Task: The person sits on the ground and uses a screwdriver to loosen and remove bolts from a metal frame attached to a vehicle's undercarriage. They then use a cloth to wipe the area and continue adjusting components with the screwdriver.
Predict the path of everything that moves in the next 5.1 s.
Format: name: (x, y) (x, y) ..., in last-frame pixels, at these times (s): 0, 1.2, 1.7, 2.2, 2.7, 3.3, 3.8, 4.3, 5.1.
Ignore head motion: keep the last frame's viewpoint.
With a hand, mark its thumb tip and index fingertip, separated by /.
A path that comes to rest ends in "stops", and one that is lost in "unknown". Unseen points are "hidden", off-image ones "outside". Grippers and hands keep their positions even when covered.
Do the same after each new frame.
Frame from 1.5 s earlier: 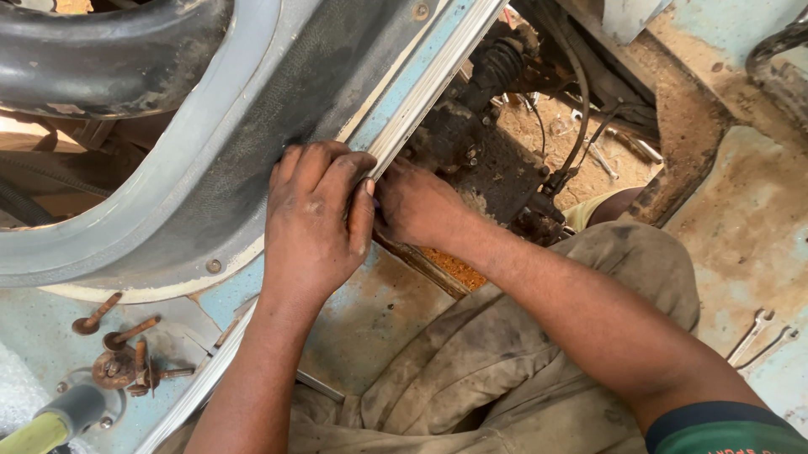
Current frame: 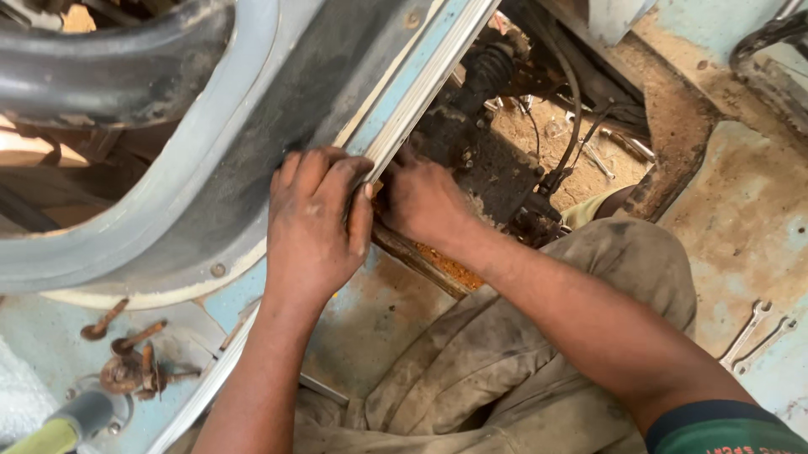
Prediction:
purple-handled screwdriver: hidden hidden hidden (456, 135) (447, 145) (441, 152) hidden hidden hidden
left hand: (364, 185)/(365, 161) (367, 184)/(367, 158) (355, 185)/(352, 163) (347, 187)/(342, 164) (347, 186)/(342, 166) (345, 187)/(340, 167) (347, 186)/(339, 163) (346, 191)/(342, 163) (357, 184)/(349, 164)
right hand: (389, 184)/(384, 155) (417, 171)/(436, 149) (482, 101)/(482, 79) (444, 156)/(431, 135) (432, 165)/(417, 148) (422, 170)/(415, 152) (442, 201)/(413, 189) (425, 196)/(399, 189) (437, 202)/(412, 190)

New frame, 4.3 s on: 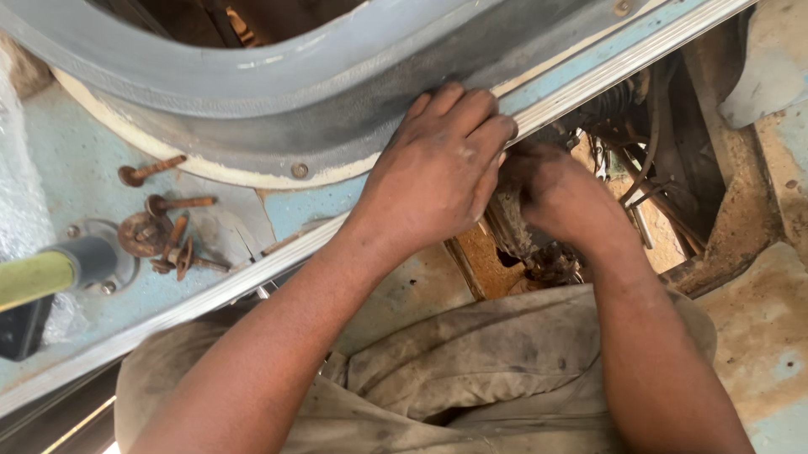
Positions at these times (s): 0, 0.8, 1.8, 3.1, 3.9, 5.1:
purple-handled screwdriver: hidden hidden hidden (607, 122) (531, 144) hidden
left hand: (486, 161)/(500, 132) (500, 160)/(504, 136) (502, 166)/(518, 145) (504, 168)/(518, 145) (507, 169)/(523, 142) (488, 163)/(492, 145)
right hand: (518, 195)/(493, 177) (523, 205)/(503, 183) (481, 182)/(477, 171) (577, 117)/(575, 107) (517, 153)/(515, 137) (534, 119)/(521, 110)

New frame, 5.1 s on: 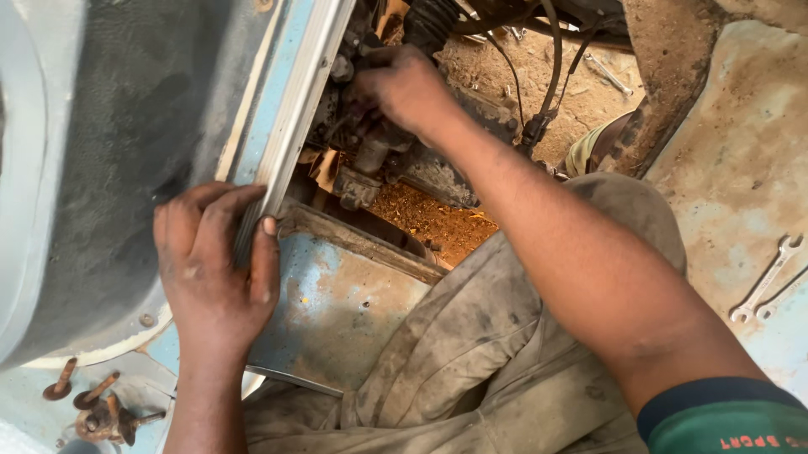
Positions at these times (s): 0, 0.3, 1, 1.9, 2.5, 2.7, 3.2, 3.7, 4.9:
purple-handled screwdriver: hidden hidden hidden hidden hidden (341, 129) (311, 129) (345, 91) (314, 106)
left hand: (260, 215)/(249, 200) (260, 215)/(250, 196) (258, 207)/(248, 190) (237, 209)/(216, 187) (239, 217)/(210, 191) (237, 215)/(208, 191) (235, 217)/(205, 189) (236, 215)/(204, 189) (224, 216)/(192, 198)
right hand: (361, 88)/(355, 82) (352, 96)/(357, 67) (341, 101)/(332, 80) (350, 153)/(339, 135) (348, 137)/(339, 120) (332, 145)/(329, 130) (306, 154)/(302, 131) (336, 109)/(340, 100) (307, 120)/(305, 108)

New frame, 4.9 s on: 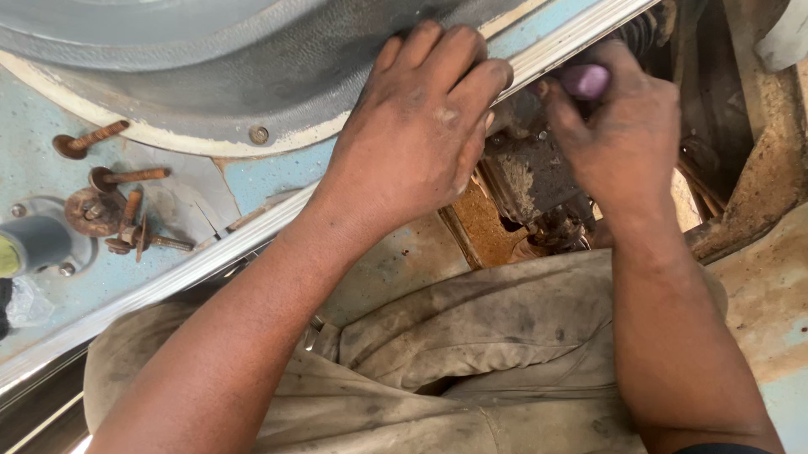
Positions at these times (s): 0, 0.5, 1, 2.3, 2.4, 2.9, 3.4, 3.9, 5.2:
purple-handled screwdriver: (585, 82) (607, 78) (599, 71) (587, 85) (588, 84) (587, 82) (596, 77) (598, 76) (621, 65)
left hand: (484, 118)/(496, 83) (480, 126)/(495, 90) (482, 126)/(494, 90) (477, 124)/(495, 86) (478, 123)/(496, 84) (470, 128)/(490, 83) stops
right hand: (562, 87)/(573, 77) (570, 88)/(589, 63) (568, 86)/(582, 50) (565, 97)/(576, 73) (562, 96)/(575, 71) (559, 93)/(569, 50) (578, 94)/(584, 61) (578, 91)/(592, 50) (600, 82)/(611, 40)

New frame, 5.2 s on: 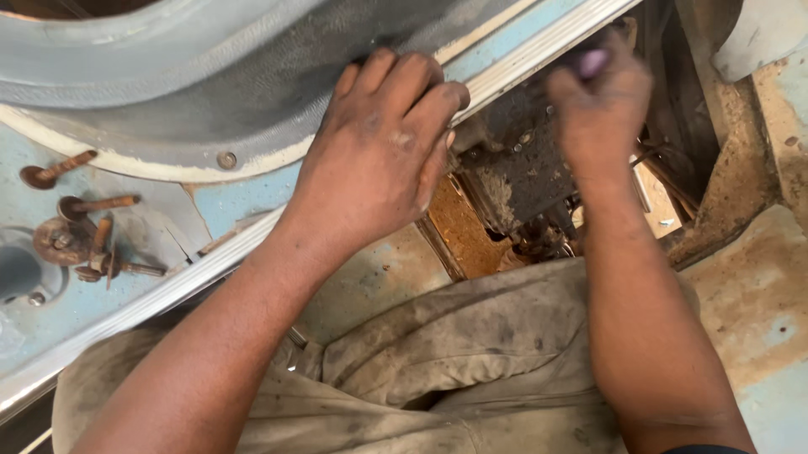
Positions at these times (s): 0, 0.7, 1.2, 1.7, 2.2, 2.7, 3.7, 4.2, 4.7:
purple-handled screwdriver: (591, 62) (567, 66) (568, 64) (583, 61) (593, 57) (594, 57) (558, 70) (568, 72) (540, 109)
right hand: (572, 79)/(579, 38) (543, 68)/(557, 46) (546, 68)/(559, 39) (558, 67)/(572, 20) (572, 75)/(582, 29) (562, 66)/(570, 31) (533, 69)/(543, 46) (533, 76)/(539, 51) (512, 126)/(509, 86)

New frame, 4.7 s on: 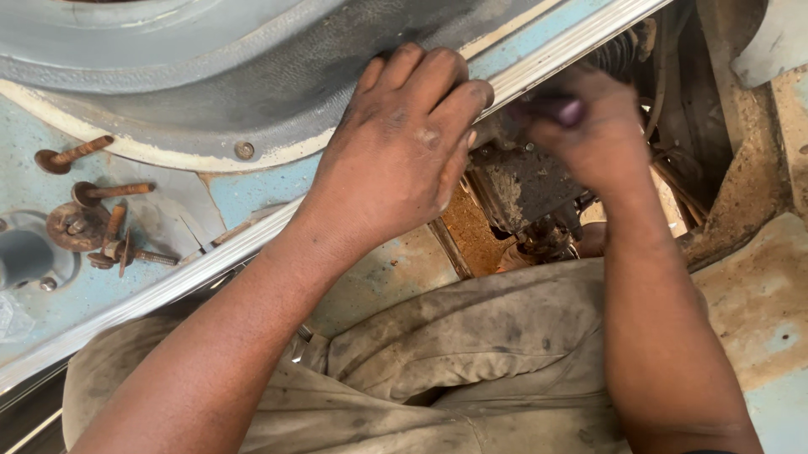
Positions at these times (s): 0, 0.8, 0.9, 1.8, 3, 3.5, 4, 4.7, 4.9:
purple-handled screwdriver: (559, 111) (567, 104) (551, 102) (514, 125) (522, 131) (528, 116) (536, 110) (544, 109) (548, 120)
left hand: (459, 133)/(476, 93) (466, 138)/(482, 96) (469, 136)/(481, 94) (472, 137)/(482, 102) (475, 139)/(484, 104) (473, 137)/(482, 102) stops
right hand: (530, 127)/(529, 87) (543, 103)/(544, 60) (532, 122)/(533, 86) (498, 141)/(495, 104) (508, 157)/(498, 112) (516, 132)/(507, 92) (525, 129)/(517, 94) (530, 130)/(530, 90) (529, 129)/(524, 104)

